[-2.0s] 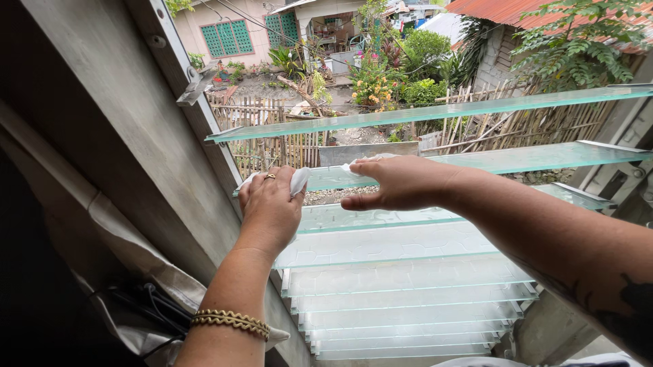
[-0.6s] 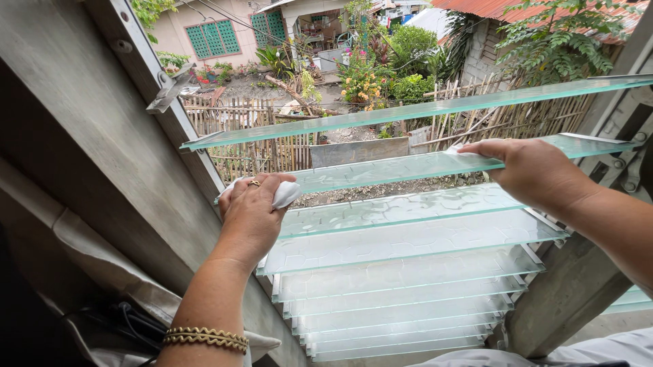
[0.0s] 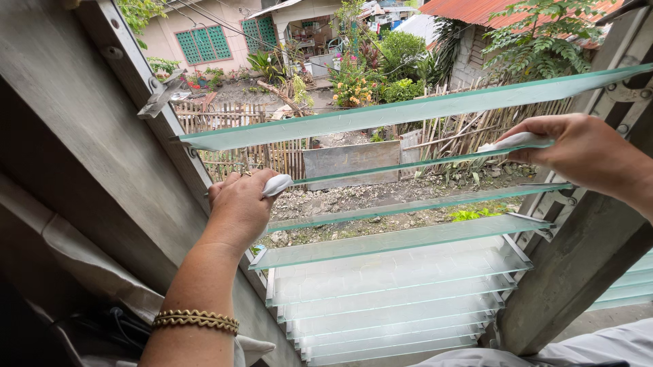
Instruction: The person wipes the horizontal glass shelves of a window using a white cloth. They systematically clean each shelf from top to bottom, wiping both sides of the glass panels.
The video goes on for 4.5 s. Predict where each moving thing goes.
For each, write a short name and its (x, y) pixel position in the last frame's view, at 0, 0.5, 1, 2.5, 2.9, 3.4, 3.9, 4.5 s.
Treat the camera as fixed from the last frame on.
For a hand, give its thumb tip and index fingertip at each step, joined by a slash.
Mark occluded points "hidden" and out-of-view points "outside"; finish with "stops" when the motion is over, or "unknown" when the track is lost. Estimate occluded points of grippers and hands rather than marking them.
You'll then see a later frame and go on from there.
white wiping cloth: (515, 143) (510, 187) (337, 210) (489, 186) (376, 207) (510, 184) (492, 188) (495, 189)
right hand: (514, 158)/(506, 148) (498, 221)/(506, 183) (347, 246)/(346, 210) (498, 225)/(488, 187) (380, 232)/(385, 207) (501, 188)/(517, 195) (483, 180)/(504, 187) (489, 184)/(509, 186)

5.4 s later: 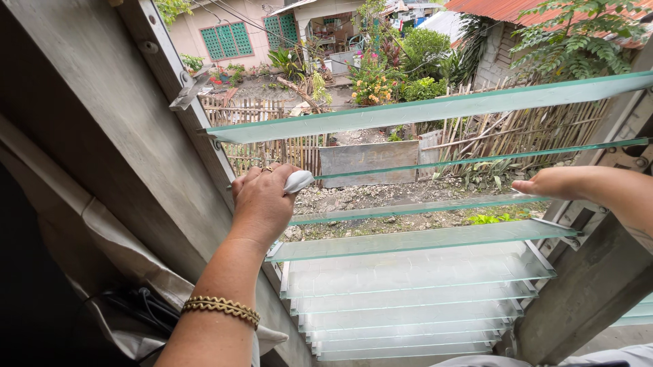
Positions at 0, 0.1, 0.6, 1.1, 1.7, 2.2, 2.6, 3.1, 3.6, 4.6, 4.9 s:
white wiping cloth: (520, 195) (501, 189) (483, 197) (432, 205) (483, 195) (320, 210) (357, 208) (469, 196) (493, 193) (493, 192) (400, 205)
right hand: (510, 187)/(524, 193) (495, 188)/(511, 196) (494, 200)/(488, 197) (441, 214)/(443, 205) (490, 232)/(488, 194) (332, 248)/(330, 210) (386, 252)/(364, 207) (469, 227)/(475, 195) (505, 225)/(495, 192) (501, 223)/(497, 191) (410, 236)/(408, 203)

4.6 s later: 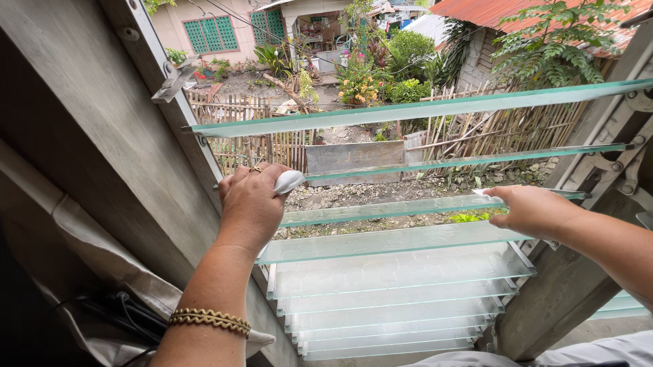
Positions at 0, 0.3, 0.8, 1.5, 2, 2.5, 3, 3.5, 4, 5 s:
white wiping cloth: (480, 193) (389, 205) (497, 194) (447, 204) (455, 208) (301, 218) (522, 194) (547, 193) (543, 192) (425, 201)
right hand: (487, 224)/(484, 191) (398, 236)/(397, 203) (505, 222)/(493, 190) (467, 215)/(451, 204) (457, 211)/(449, 204) (314, 227)/(310, 219) (529, 206)/(517, 192) (572, 193)/(552, 190) (567, 199)/(549, 192) (436, 193)/(433, 201)

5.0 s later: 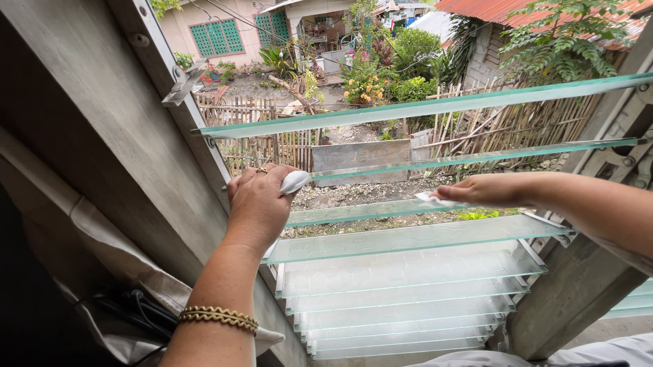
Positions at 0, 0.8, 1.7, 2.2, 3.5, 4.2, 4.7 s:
white wiping cloth: (433, 199) (519, 193) (397, 204) hidden (516, 193) (486, 203) (479, 222)
glass louver slat: (428, 164) (430, 163) (422, 165) (401, 169) (428, 166) stops
right hand: (444, 191)/(441, 199) (508, 186)/(522, 186) (392, 199)/(391, 199) (243, 229)/(236, 211) (508, 199)/(511, 193) (503, 211)/(496, 201) (477, 211)/(468, 200)

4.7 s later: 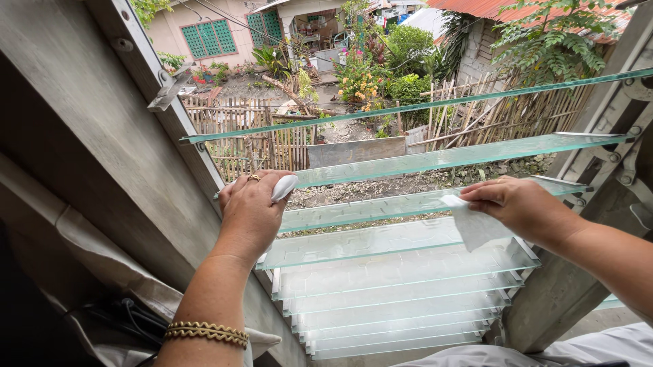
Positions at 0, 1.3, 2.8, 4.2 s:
white wiping cloth: (472, 219) (441, 208) (464, 197) (438, 198)
right hand: (470, 208)/(462, 197) (435, 217)/(412, 200) (461, 195)/(462, 193) (451, 198)/(443, 194)

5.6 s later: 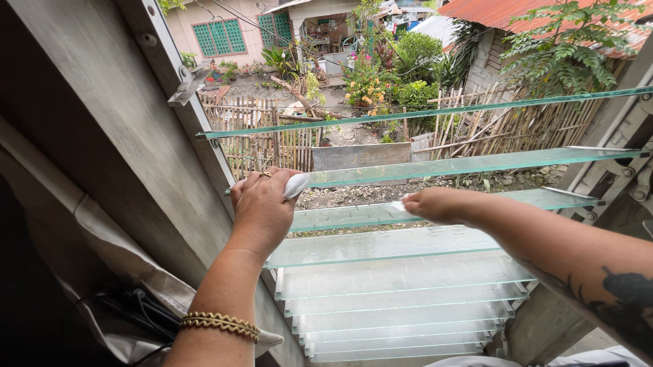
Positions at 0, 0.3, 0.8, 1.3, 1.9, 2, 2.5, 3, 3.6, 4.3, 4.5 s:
white wiping cloth: (401, 206) (386, 207) (478, 197) (470, 199) (466, 220) (480, 231) (429, 241) (488, 227) (424, 248) (397, 254) (439, 234)
right hand: (410, 206)/(406, 202) (398, 208)/(389, 204) (482, 196)/(482, 194) (476, 196)/(476, 194) (463, 213)/(449, 206) (486, 226)/(472, 217) (412, 244)/(414, 240) (491, 226)/(492, 224) (418, 236)/(412, 235) (390, 242)/(386, 237) (448, 233)/(444, 231)

